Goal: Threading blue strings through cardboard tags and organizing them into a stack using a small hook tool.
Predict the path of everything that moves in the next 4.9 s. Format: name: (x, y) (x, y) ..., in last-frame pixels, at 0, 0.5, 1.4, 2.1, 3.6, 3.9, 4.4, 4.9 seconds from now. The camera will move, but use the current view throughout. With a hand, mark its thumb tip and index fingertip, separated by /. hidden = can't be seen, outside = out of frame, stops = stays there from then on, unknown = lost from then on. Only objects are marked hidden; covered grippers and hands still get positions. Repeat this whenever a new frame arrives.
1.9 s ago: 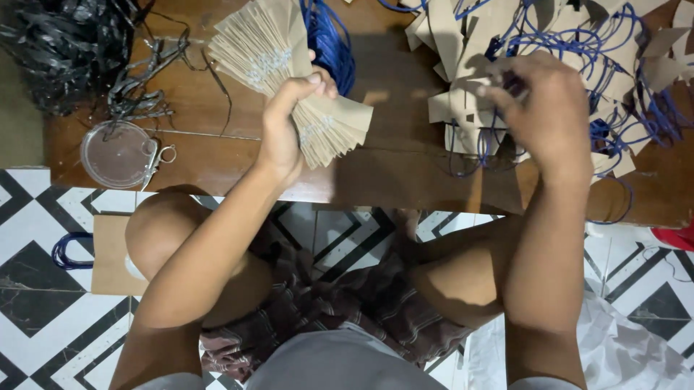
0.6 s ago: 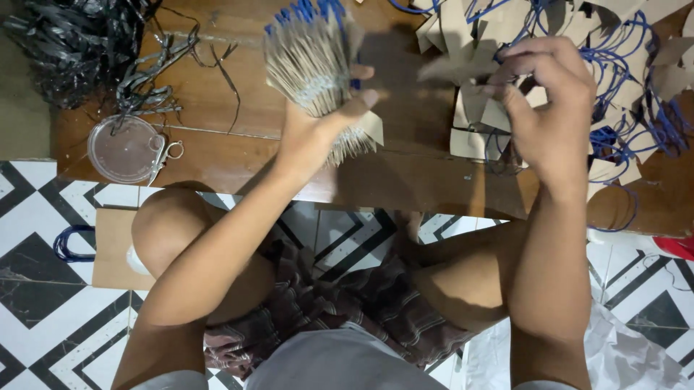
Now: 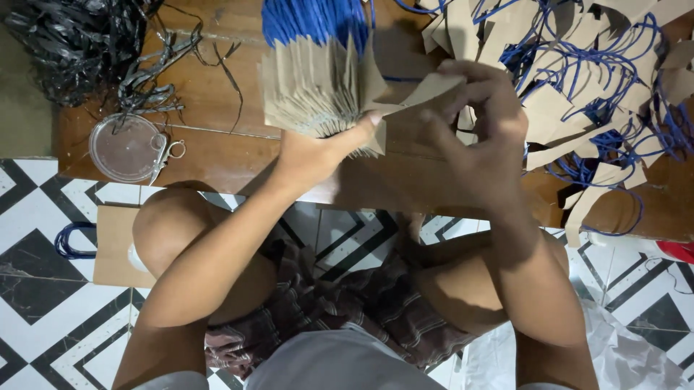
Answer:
stack of cardboard tags with blue strings: (322, 92) (322, 91) (329, 93) (349, 100) (370, 118) (377, 121) (383, 131) (392, 156)
cardboard tag with blue string loop: (418, 95) (417, 102) (442, 54) hidden hidden hidden hidden hidden
left hand: (371, 122)/(356, 81) (361, 126)/(355, 82) (354, 92)/(363, 71) (397, 133)/(394, 78) (404, 143)/(396, 100) (406, 152)/(406, 104) (419, 165)/(417, 118) (394, 214)/(412, 158)
right hand: (424, 119)/(452, 108) (451, 101)/(446, 71) (447, 109)/(458, 121) (382, 188)/(382, 148) (396, 145)/(429, 90) (408, 129)/(434, 81) (405, 139)/(418, 101) (402, 193)/(404, 102)

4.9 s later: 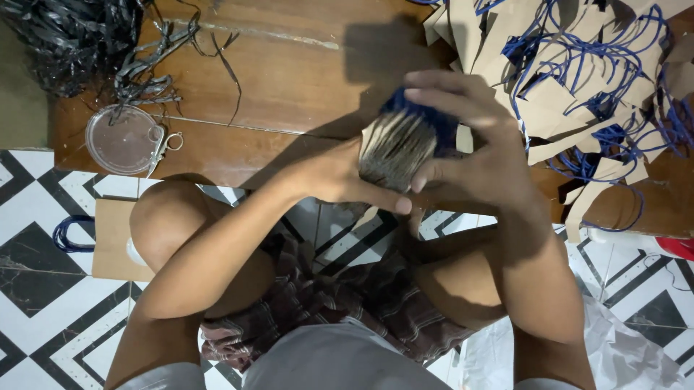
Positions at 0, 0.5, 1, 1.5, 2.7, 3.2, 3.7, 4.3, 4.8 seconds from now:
stack of cardboard tags with blue strings: (396, 152) (395, 178) (389, 179) (391, 133) (388, 101) (332, 84) (356, 108) (377, 163) (389, 181)
left hand: (397, 211)/(415, 154) (398, 225)/(401, 214) (397, 221)/(407, 198) (415, 180)/(422, 139) (407, 161)/(420, 107) (369, 112)/(364, 54) (375, 153)/(390, 137) (384, 203)/(406, 195) (404, 218)/(414, 208)
right hand: (405, 190)/(410, 97) (416, 217)/(391, 161) (399, 188)/(399, 161) (412, 149)/(415, 72) (397, 149)/(445, 37) (390, 136)/(390, 108) (409, 108)/(473, 54) (422, 153)/(409, 101) (409, 163)/(411, 149)

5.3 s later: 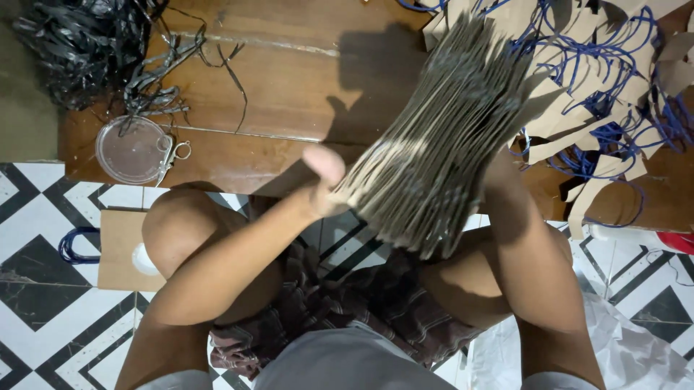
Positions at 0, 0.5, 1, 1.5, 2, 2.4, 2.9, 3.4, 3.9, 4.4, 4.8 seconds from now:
stack of cardboard tags with blue strings: (445, 135) (448, 141) (440, 132) (449, 176) (444, 180) (431, 165) (422, 175) (416, 168) (387, 125) (403, 141) (407, 141)
left hand: (356, 172)/(399, 148) (408, 254)/(432, 228) (407, 229)/(427, 209) (428, 228)/(446, 213) (353, 191)/(420, 159) (429, 209)/(421, 104) (438, 226)/(471, 168) (426, 214)/(441, 151) (410, 162)/(378, 75) (425, 189)/(384, 73) (422, 204)/(405, 77)
right hand: (414, 139)/(423, 140) (420, 155)/(425, 147) (428, 156)/(434, 139) (440, 148)/(451, 121) (466, 133)/(458, 116) (464, 120)/(460, 127) (439, 131)/(423, 108) (411, 160)/(413, 97) (419, 136)/(437, 68) (397, 155)/(409, 100) (397, 164)/(411, 104)

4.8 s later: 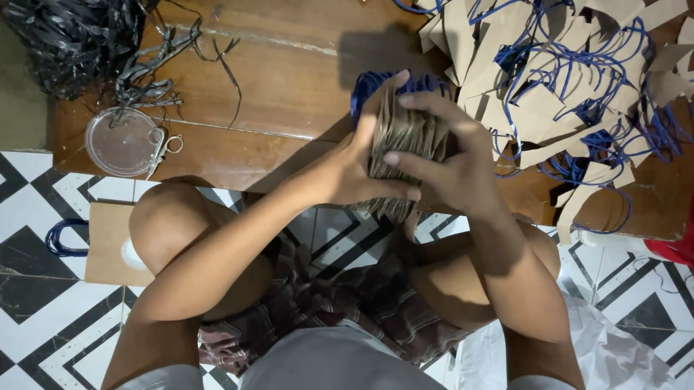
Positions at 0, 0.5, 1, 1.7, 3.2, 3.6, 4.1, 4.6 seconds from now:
stack of cardboard tags with blue strings: (401, 141) (404, 141) (403, 130) (409, 138) (359, 135) (379, 158) (342, 96) (339, 93)
left hand: (414, 204)/(400, 77) (414, 202)/(400, 74) (413, 198)/(394, 71) (413, 211)/(394, 74) (337, 167)/(409, 131) (364, 201)/(394, 186) (347, 124)/(372, 78) (351, 115)/(369, 79)
right hand: (390, 163)/(406, 103) (392, 152)/(405, 101) (375, 157)/(447, 54) (383, 163)/(393, 110) (423, 127)/(424, 73) (443, 137)/(422, 110) (491, 105)/(499, 73) (489, 113)/(502, 69)

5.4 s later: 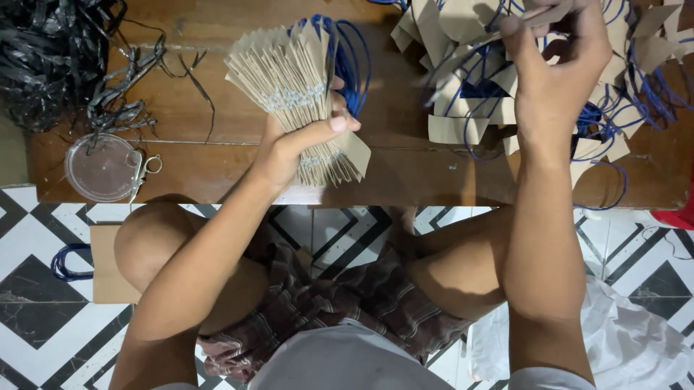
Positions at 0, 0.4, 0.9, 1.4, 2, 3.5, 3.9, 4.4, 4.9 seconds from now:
stack of cardboard tags with blue strings: (304, 103) (307, 100) (304, 92) (303, 98) (293, 92) (302, 122) (291, 111) (289, 116) (264, 99)
cardboard tag with blue string loop: (497, 38) (476, 55) (433, 62) (427, 70) (528, 17) (323, 120) (313, 114) (318, 119) (281, 106)
cardboard tag with blue string loop: hidden hidden (407, 37) (407, 37) (420, 84) hidden (375, 173) stops
left hand: (335, 129)/(340, 87) (348, 126)/(340, 84) (336, 117)/(330, 94) (343, 114)/(343, 97) (319, 108)/(294, 92) (296, 152)/(352, 111) (307, 165)/(347, 94) (297, 156)/(348, 85) (265, 132)/(316, 50)
right hand: (509, 27)/(529, 28) (517, 28)/(531, 21) (483, 47)/(486, 49) (474, 52)/(485, 62) (537, 31)/(535, 30) (343, 177)/(350, 187) (346, 174)/(351, 159) (362, 147)/(375, 121) (349, 132)/(365, 131)

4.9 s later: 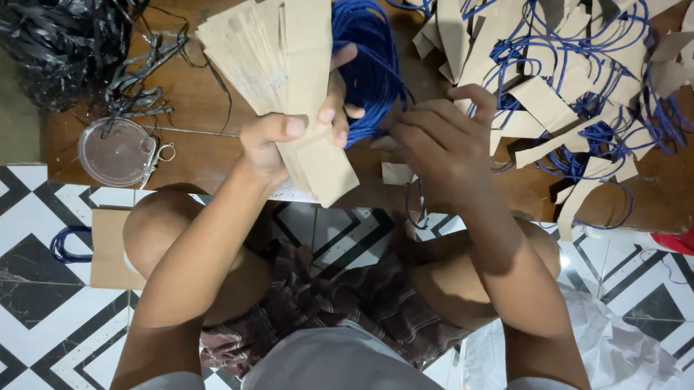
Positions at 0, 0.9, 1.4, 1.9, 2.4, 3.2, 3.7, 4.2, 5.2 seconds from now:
stack of cardboard tags with blue strings: (295, 95) (361, 150) (373, 170) (370, 141) (367, 135) (364, 152) (361, 187) (357, 197) (374, 147)
cardboard tag with blue string loop: (311, 103) (374, 159) (384, 192) hidden hidden hidden hidden hidden hidden
left hand: (295, 127)/(349, 51) (342, 178)/(402, 143) (376, 209)/(397, 202) (386, 180)/(403, 139) (392, 165)/(400, 130) (384, 178)/(402, 159) (369, 206)/(402, 179) (385, 215)/(390, 216) (393, 190)/(403, 131)
right hand: (374, 134)/(390, 134) (420, 138)/(423, 118) (411, 149)/(410, 126) (395, 142)/(408, 72) (397, 141)/(413, 72) (389, 146)/(401, 93) (399, 170)/(379, 113) (393, 185)/(388, 146) (379, 148)/(398, 87)

